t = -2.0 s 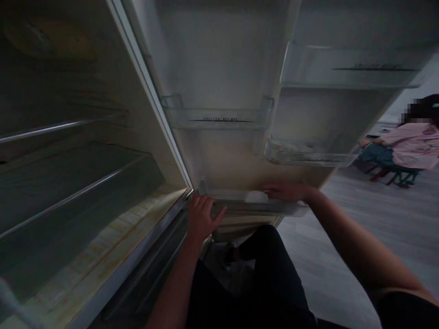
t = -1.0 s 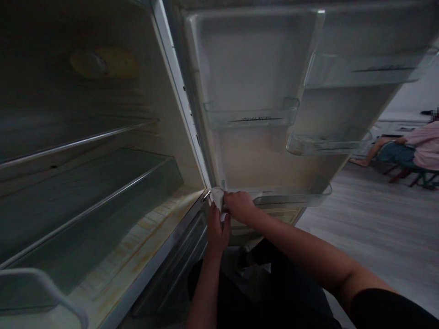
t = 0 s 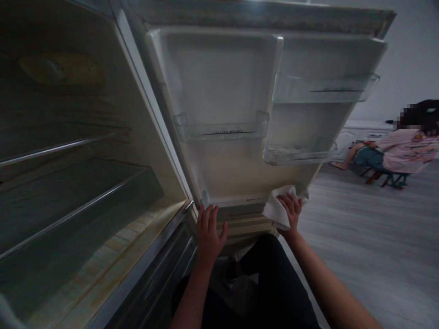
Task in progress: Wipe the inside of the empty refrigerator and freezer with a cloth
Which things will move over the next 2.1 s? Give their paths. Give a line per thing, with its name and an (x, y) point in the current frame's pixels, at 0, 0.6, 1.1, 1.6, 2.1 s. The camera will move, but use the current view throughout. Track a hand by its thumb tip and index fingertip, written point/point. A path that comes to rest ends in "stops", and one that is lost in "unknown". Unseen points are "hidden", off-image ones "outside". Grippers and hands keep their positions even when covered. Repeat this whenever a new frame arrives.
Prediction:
white cleaning cloth: (280, 206) (287, 196) (243, 215) (300, 197) (258, 209)
right hand: (277, 209)/(274, 199) (283, 205)/(287, 189) (239, 230)/(233, 214) (289, 194)/(288, 184) (268, 203)/(256, 196)

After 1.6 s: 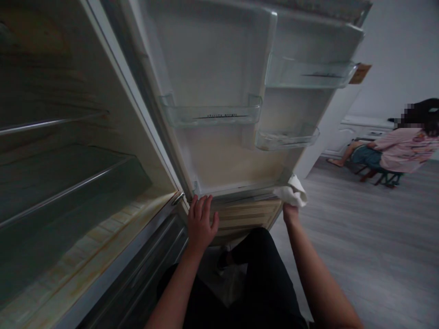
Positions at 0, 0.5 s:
white cleaning cloth: (293, 193) (250, 204)
right hand: (282, 189)/(282, 179) (260, 198)/(248, 191)

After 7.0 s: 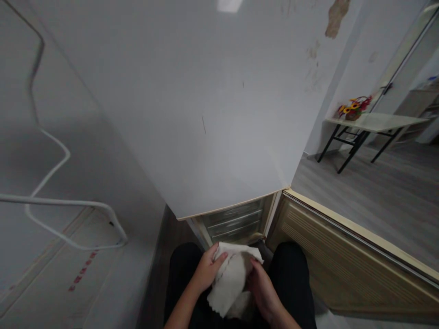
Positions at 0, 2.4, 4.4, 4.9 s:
white cleaning cloth: (231, 275) hidden (240, 222) (220, 228)
white plastic freezer drawer: (233, 219) (241, 230) stops
left hand: (228, 254)/(229, 249) (241, 252)/(246, 252) (229, 256)/(226, 254) (229, 256)/(227, 255)

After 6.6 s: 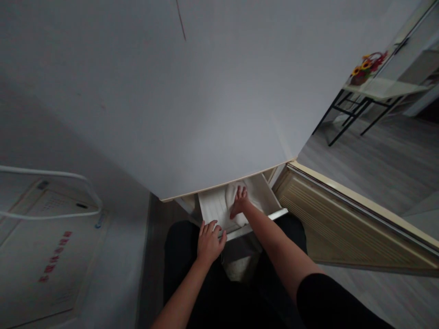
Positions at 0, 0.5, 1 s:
white cleaning cloth: (235, 201) (214, 208) (251, 197)
right hand: (231, 220)/(236, 192) (227, 228)/(217, 206) (254, 219)/(256, 192)

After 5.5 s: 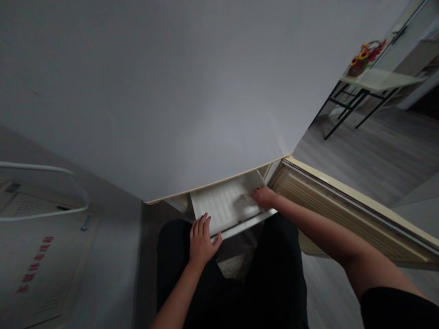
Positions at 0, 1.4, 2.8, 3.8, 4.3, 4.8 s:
white cleaning cloth: (257, 196) (270, 199) hidden (282, 208) (229, 242) (240, 241)
left hand: (217, 232)/(212, 217) (218, 233)/(215, 226) (222, 238)/(217, 238) (221, 237)/(216, 238) (216, 238)/(217, 235) (205, 256)/(204, 239)
right hand: (257, 201)/(257, 202) (278, 206)/(276, 207) unknown

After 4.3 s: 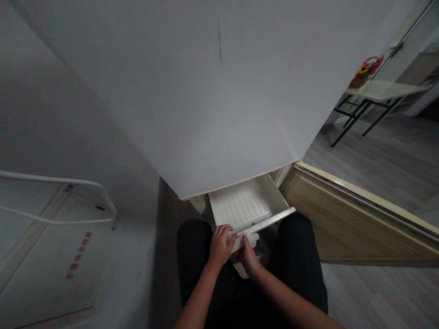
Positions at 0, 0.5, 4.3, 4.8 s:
white cleaning cloth: (246, 241) (258, 240) (276, 218) hidden
left hand: (235, 236)/(235, 233) (226, 251)/(224, 236) (287, 229)/(293, 216) unknown
right hand: (243, 237)/(233, 237) (261, 238)/(250, 236) (293, 222)/(296, 205) (286, 219)/(290, 206)

